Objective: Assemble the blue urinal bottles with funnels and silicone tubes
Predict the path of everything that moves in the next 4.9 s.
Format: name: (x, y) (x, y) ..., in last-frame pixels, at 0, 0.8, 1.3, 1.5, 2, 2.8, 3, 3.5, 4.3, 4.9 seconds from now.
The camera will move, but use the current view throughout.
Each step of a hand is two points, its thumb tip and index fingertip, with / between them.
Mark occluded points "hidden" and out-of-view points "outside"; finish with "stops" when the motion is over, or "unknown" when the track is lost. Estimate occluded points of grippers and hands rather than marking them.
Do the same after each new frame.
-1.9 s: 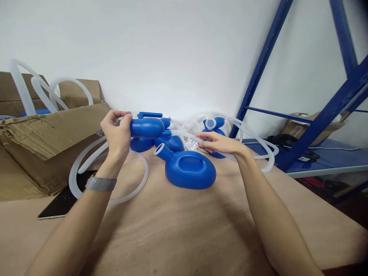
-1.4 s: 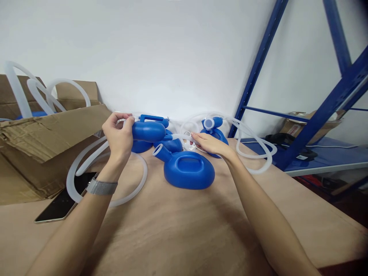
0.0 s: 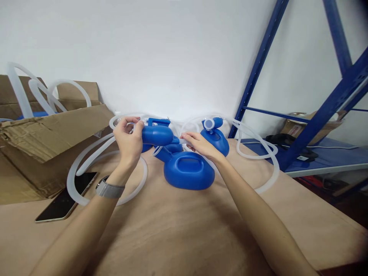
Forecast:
blue funnel with handle: (156, 135) (159, 134) (166, 136) (165, 134) (158, 131) (157, 133) (160, 134) (164, 138) (157, 127) (163, 129)
silicone tube with cap: (270, 182) (279, 194) (285, 198) (278, 194) (278, 190) (278, 192) (300, 195) (282, 189) (266, 175) (270, 179)
left hand: (142, 122)/(140, 124) (152, 122)/(147, 123) (167, 127)/(155, 129) (161, 124)/(150, 130) (150, 119)/(147, 125) (141, 116)/(149, 121) (141, 114)/(151, 117) (163, 127)/(164, 128) (155, 120)/(154, 117) (158, 119)/(157, 120)
right hand: (181, 134)/(181, 142) (184, 144)/(177, 134) (188, 144)/(178, 128) (187, 143)/(176, 120) (176, 144)/(172, 127) (180, 137)/(177, 136) (185, 136)/(181, 137) (188, 135)/(183, 131) (190, 130)/(187, 127) (198, 120)/(192, 121)

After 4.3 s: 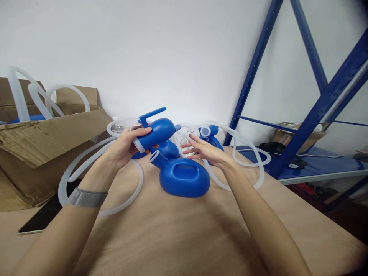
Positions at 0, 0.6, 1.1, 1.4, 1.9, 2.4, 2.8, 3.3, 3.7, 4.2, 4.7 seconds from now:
blue funnel with handle: (156, 133) (162, 135) (159, 135) (159, 135) (160, 136) (155, 140) stops
silicone tube with cap: (260, 182) (264, 187) (276, 187) (270, 187) (269, 187) (302, 203) (304, 206) (282, 197) (267, 196) stops
left hand: (155, 127)/(154, 124) (157, 126)/(156, 127) (152, 127)/(154, 128) (151, 126)/(153, 128) (152, 127)/(154, 129) (149, 131)/(149, 132) (149, 131)/(149, 133) stops
right hand: (188, 138)/(185, 134) (196, 128)/(190, 129) (198, 130)/(194, 123) (198, 135)/(192, 130) (201, 132)/(195, 129) (187, 138)/(180, 145) (184, 140)/(182, 149) (179, 141)/(180, 151) (178, 138)/(174, 144) (176, 141)/(175, 144) (176, 142)/(175, 146)

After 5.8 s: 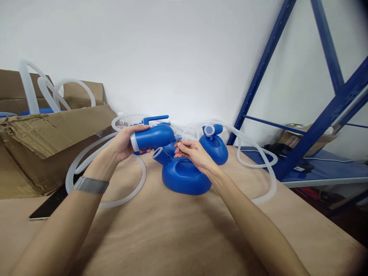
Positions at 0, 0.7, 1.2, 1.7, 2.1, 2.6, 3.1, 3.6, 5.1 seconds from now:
blue funnel with handle: (154, 137) (157, 135) (157, 135) (155, 136) (155, 135) (162, 136) (169, 131) (155, 126) (153, 159)
blue urinal bottle: (186, 176) (186, 176) (186, 176) (186, 176) (186, 176) (186, 176) (186, 176) (186, 176) (189, 188)
silicone tube with cap: (271, 193) (271, 194) (273, 195) (275, 194) (274, 195) (281, 194) (281, 193) (268, 187) (264, 179)
left hand: (152, 126)/(152, 128) (156, 125)/(154, 128) (158, 125)/(153, 128) (155, 123)/(153, 127) (153, 122)/(152, 127) (161, 129)/(155, 127) (161, 127)/(159, 121) (148, 120)/(144, 113) (156, 147)/(154, 142)
right hand: (175, 143)/(173, 148) (176, 139)/(174, 144) (178, 138)/(175, 143) (176, 140)/(174, 144) (179, 136)/(175, 142) (182, 133)/(178, 145) (187, 132)/(181, 141) (187, 160)/(183, 149) (198, 145)/(197, 141)

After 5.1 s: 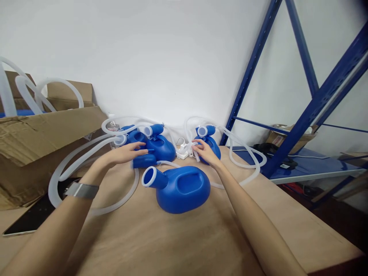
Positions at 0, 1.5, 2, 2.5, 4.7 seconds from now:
blue urinal bottle: (183, 189) (189, 181) (192, 180) (190, 181) (189, 185)
silicone tube with cap: (253, 177) hidden hidden (226, 148) (227, 149)
right hand: (191, 146)/(191, 143) (181, 173)/(174, 161) (184, 172)/(177, 160) (182, 174)/(175, 161) (177, 157)/(181, 169)

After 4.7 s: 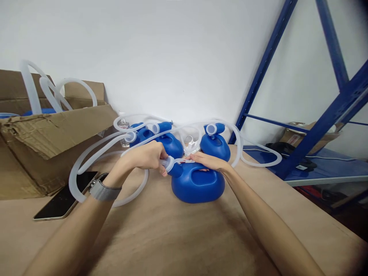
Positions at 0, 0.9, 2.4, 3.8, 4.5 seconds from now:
blue funnel with handle: (156, 160) (156, 160) hidden hidden (190, 140)
blue urinal bottle: (198, 183) (200, 188) (209, 180) (205, 181) (203, 187)
silicone tube with cap: (239, 148) (242, 152) (239, 143) hidden (195, 103)
left hand: (166, 173)/(158, 167) (180, 162)/(173, 165) unknown
right hand: (186, 154)/(190, 167) (180, 168)/(179, 165) (191, 159)/(193, 160) (205, 172)/(197, 158) (201, 177)/(194, 161)

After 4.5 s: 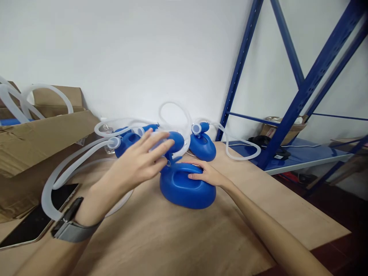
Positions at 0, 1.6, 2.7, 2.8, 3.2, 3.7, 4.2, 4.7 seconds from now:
blue funnel with handle: (170, 142) (275, 98) (252, 115) (251, 116) (223, 133) (220, 130) stops
blue urinal bottle: (187, 186) (235, 130) (243, 141) (243, 142) (230, 153) (225, 152) stops
silicone tube with cap: (175, 104) (194, 62) (218, 119) (219, 122) (218, 121) (216, 118) (216, 118) hidden
assembled blue urinal bottle with funnel and tube: (202, 146) (202, 146) (202, 146) (202, 146) (202, 146) (202, 146) (199, 146) (194, 131)
left hand: (162, 155)/(160, 163) (154, 162)/(171, 151) (152, 174)/(162, 163) (151, 174)/(161, 164) (151, 176)/(160, 166) stops
right hand: (187, 176)/(180, 162) (253, 127)/(254, 124) unknown

